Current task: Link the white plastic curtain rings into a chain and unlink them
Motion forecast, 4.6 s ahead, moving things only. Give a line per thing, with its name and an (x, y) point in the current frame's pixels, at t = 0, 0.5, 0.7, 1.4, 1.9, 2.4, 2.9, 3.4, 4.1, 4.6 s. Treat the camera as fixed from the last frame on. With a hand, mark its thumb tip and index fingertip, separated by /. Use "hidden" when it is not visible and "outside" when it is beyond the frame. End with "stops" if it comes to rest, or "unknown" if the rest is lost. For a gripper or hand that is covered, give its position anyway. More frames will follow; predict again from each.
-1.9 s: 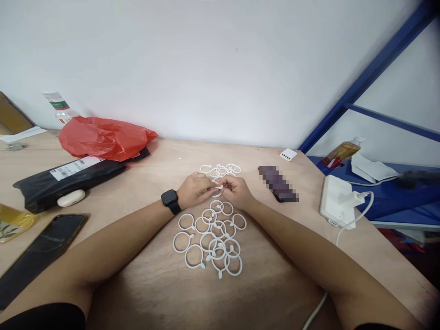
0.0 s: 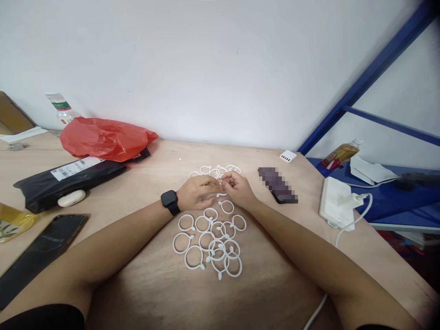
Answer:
white plastic curtain ring: (227, 207) (227, 207) (227, 207) (226, 206) (215, 192) (214, 190) (213, 189) (226, 179) hidden hidden
white plastic curtain ring: (210, 214) (210, 214) (210, 214) (210, 214) (210, 214) (210, 214) (210, 214) (210, 214) (212, 192) (214, 188)
left hand: (214, 196)/(223, 193) (211, 197)/(220, 197) (210, 198)/(219, 199) (206, 177)/(209, 174) (213, 187)/(219, 186) (208, 189)/(215, 189) (207, 188)/(213, 191) (216, 204)/(218, 200) (214, 186)/(213, 189) (212, 189)/(219, 185)
right hand: (223, 182)/(222, 180) (221, 184)/(218, 182) (220, 185)/(217, 183) (227, 203)/(221, 202) (218, 189)/(216, 190) (215, 192)/(212, 192) (216, 193)/(212, 195) (226, 178)/(221, 175) (221, 196)/(213, 192) (218, 188)/(217, 188)

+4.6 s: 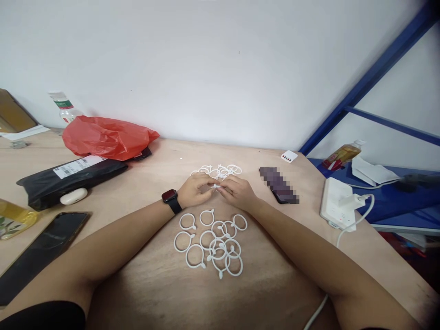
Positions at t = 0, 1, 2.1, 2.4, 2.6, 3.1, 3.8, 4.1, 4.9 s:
white plastic curtain ring: (207, 218) (207, 218) (215, 191) (216, 190) (216, 189) (217, 189) (217, 192) (215, 189) (206, 174)
left hand: (213, 188)/(220, 184) (211, 188)/(217, 190) (217, 187)/(212, 187) (218, 189)/(217, 188) (217, 186)/(219, 185) (213, 185)/(221, 183) (215, 189)/(220, 187) (211, 188)/(217, 187) (207, 177)/(213, 171)
right hand: (219, 188)/(217, 188) (215, 193)/(217, 193) (216, 194)/(218, 191) (220, 189)/(217, 187) (220, 188)/(217, 188) (218, 189)/(218, 190) (219, 188)/(218, 191) (216, 191)/(216, 191) (210, 206)/(206, 207)

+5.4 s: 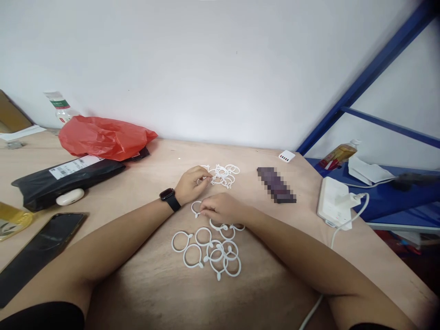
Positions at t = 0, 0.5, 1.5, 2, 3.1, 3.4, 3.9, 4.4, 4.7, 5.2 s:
white plastic curtain ring: (197, 207) (211, 184) (207, 186) (221, 176) hidden hidden hidden hidden hidden hidden
white plastic curtain ring: (217, 224) (217, 220) (217, 220) (217, 220) (212, 194) (212, 194) (211, 186) (209, 184) (216, 174) hidden
white plastic curtain ring: (238, 224) (238, 224) (238, 224) (238, 224) (238, 224) (238, 224) (238, 224) (238, 224) (238, 224) (231, 216)
left hand: (210, 178)/(213, 179) (211, 185)/(215, 180) (203, 182)/(211, 184) (214, 194)/(215, 189) (211, 187)/(215, 190) (211, 189)/(214, 189) (207, 189)/(214, 186) (205, 184)/(213, 185) (212, 190)/(221, 185) (225, 225)/(228, 224)
right hand: (203, 212)/(201, 213) (215, 182)/(216, 186) (209, 191)/(211, 191) (222, 176)/(221, 171) (213, 190)/(211, 191) (212, 190)/(211, 191) (215, 189)/(209, 188) (215, 190)/(208, 188) (220, 180)/(214, 177) (223, 177)/(218, 176)

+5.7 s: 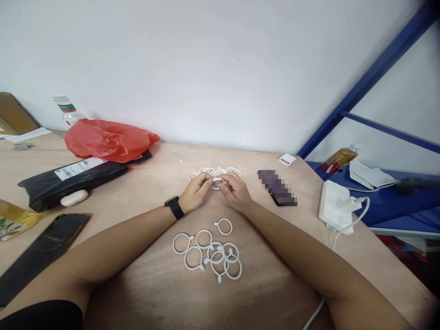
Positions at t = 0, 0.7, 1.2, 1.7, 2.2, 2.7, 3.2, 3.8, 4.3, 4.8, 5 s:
white plastic curtain ring: (218, 182) (216, 192) (214, 190) (224, 178) hidden hidden hidden hidden hidden hidden hidden
white plastic curtain ring: (225, 226) (225, 226) (225, 226) (224, 227) (225, 216) (210, 201) (212, 195) (216, 202) (216, 183) (214, 189) (214, 191)
left hand: (213, 178)/(213, 184) (215, 185)/(218, 185) (209, 187)/(216, 185) (222, 220)/(224, 215) (223, 216)/(219, 210) (216, 196)/(216, 189) (214, 196)/(222, 182) (212, 184)/(217, 176) (215, 186)/(218, 177) (210, 185)/(219, 180) (210, 188)/(219, 185)
right hand: (220, 184)/(217, 178) (217, 187)/(218, 189) (216, 192)/(218, 194) (220, 181)/(221, 175) (223, 183)/(219, 181) (215, 205)/(223, 198) (218, 193)/(217, 194) (220, 197)/(215, 195) (224, 184)/(224, 188) (220, 189)/(217, 189) (220, 191)/(219, 193)

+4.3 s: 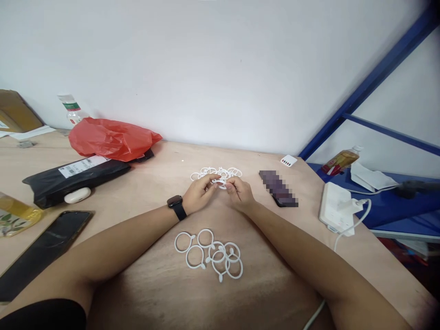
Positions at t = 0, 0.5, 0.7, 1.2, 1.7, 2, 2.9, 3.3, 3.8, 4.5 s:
white plastic curtain ring: (219, 182) (217, 188) (216, 191) (223, 182) (225, 191) (224, 191) hidden hidden hidden hidden
white plastic curtain ring: (206, 237) (206, 237) (206, 237) (206, 237) (207, 228) (224, 229) (215, 207) (215, 209) (217, 209) (223, 196)
white plastic curtain ring: (217, 251) (217, 251) (217, 251) (217, 251) (217, 251) (217, 251) (217, 251) (217, 251) (217, 251) (222, 230)
white plastic curtain ring: (232, 252) (232, 252) (232, 252) (232, 252) (232, 252) (232, 252) (232, 252) (232, 252) (232, 252) (231, 221)
left hand: (217, 186)/(220, 177) (212, 185)/(220, 180) (212, 188)/(221, 185) (214, 187)/(220, 175) (208, 225)/(213, 220) (214, 216)/(222, 213) (217, 204)/(219, 199) (214, 208)/(216, 205) (211, 211)/(217, 212) (220, 226)/(221, 225)
right hand: (226, 184)/(225, 188) (221, 189)/(219, 189) (222, 191)/(220, 193) (223, 188)/(226, 191) (222, 183)/(225, 186) (222, 183)/(225, 187) (219, 206)/(217, 207) (217, 211)/(216, 212) (219, 212)/(219, 214) (231, 197)/(228, 194)

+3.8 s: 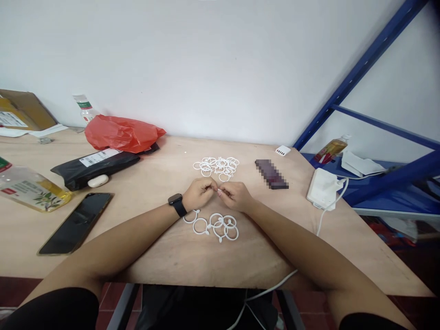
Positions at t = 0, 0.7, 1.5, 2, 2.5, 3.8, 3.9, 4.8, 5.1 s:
white plastic curtain ring: (218, 190) (223, 180) hidden hidden hidden hidden hidden hidden hidden
white plastic curtain ring: (217, 220) (222, 205) (217, 182) (215, 189) (215, 190) hidden hidden hidden hidden
white plastic curtain ring: (230, 222) (229, 198) (217, 187) (216, 191) (218, 193) (214, 190) stops
left hand: (212, 190)/(217, 190) (221, 202)/(221, 202) (217, 183)/(217, 178) (219, 186)/(221, 182) (217, 187)/(220, 185) (218, 181)/(221, 179) (218, 183)/(221, 181) (214, 194)/(216, 190) (212, 193)/(214, 191)
right hand: (219, 191)/(220, 194) (230, 179)/(227, 177) (226, 182)/(224, 190) (222, 186)/(219, 187) (221, 188)/(220, 191) (218, 190)/(216, 190) (219, 189)/(217, 189) (219, 193)/(218, 193) (218, 193)/(218, 195)

